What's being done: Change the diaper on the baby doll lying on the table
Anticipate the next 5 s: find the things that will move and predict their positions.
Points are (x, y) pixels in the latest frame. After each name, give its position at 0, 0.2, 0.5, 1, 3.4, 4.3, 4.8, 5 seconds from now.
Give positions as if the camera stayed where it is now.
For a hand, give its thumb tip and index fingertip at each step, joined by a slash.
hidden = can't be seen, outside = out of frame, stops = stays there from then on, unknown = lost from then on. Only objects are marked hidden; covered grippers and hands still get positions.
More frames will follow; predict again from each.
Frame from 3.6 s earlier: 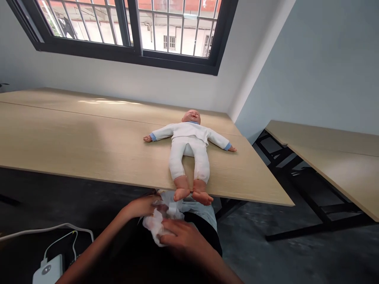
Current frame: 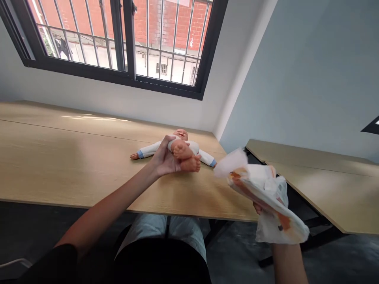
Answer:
baby doll in white outfit: (179, 154) (183, 147) (184, 148) (186, 149) (178, 157) stops
white diaper with orange print: hidden (242, 185) (195, 195) (189, 182) (174, 185) (172, 183) (173, 167) (176, 165)
left hand: (177, 137)/(188, 144) (179, 119)/(188, 126) (183, 116)/(186, 124) (186, 117)/(190, 124) (150, 181)/(150, 178) (170, 159)/(163, 154) unknown

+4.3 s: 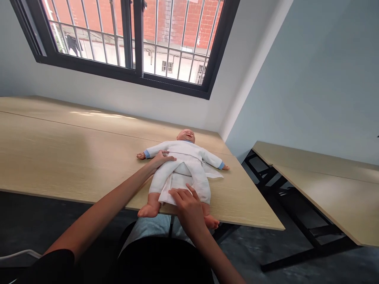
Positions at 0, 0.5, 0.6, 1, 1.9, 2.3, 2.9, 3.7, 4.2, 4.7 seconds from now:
white diaper with orange print: (179, 184) (180, 168) (183, 166) (186, 166) (188, 170) stops
right hand: (178, 199)/(167, 195) (180, 148)/(176, 150) (180, 145)/(181, 146) (185, 150)/(193, 156) (209, 175)/(214, 173) (214, 179)/(215, 174) (213, 175)/(215, 162) (210, 167)/(211, 165) (206, 171)/(212, 162) (215, 166)/(217, 172)

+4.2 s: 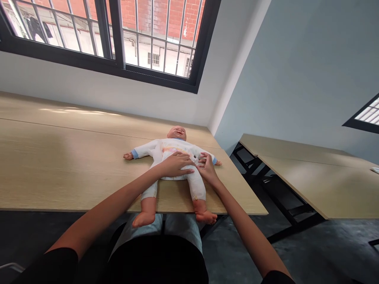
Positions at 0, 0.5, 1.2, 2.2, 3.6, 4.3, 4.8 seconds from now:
right hand: (195, 166)/(201, 156) (203, 160)/(206, 165) (182, 153)/(184, 157) (192, 147)/(189, 153) (165, 152)/(166, 153) (170, 152)/(168, 152) (170, 152)/(167, 152)

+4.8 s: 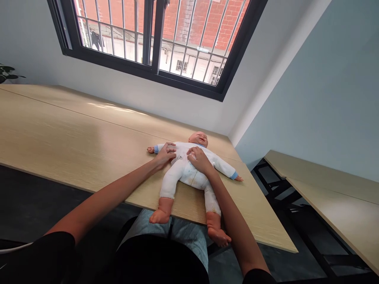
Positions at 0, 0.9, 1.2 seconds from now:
left hand: (177, 157)/(174, 147) (176, 153)/(173, 148) (185, 154)/(181, 150)
right hand: (190, 156)/(187, 156) (182, 152)/(178, 149) (181, 161)/(182, 148)

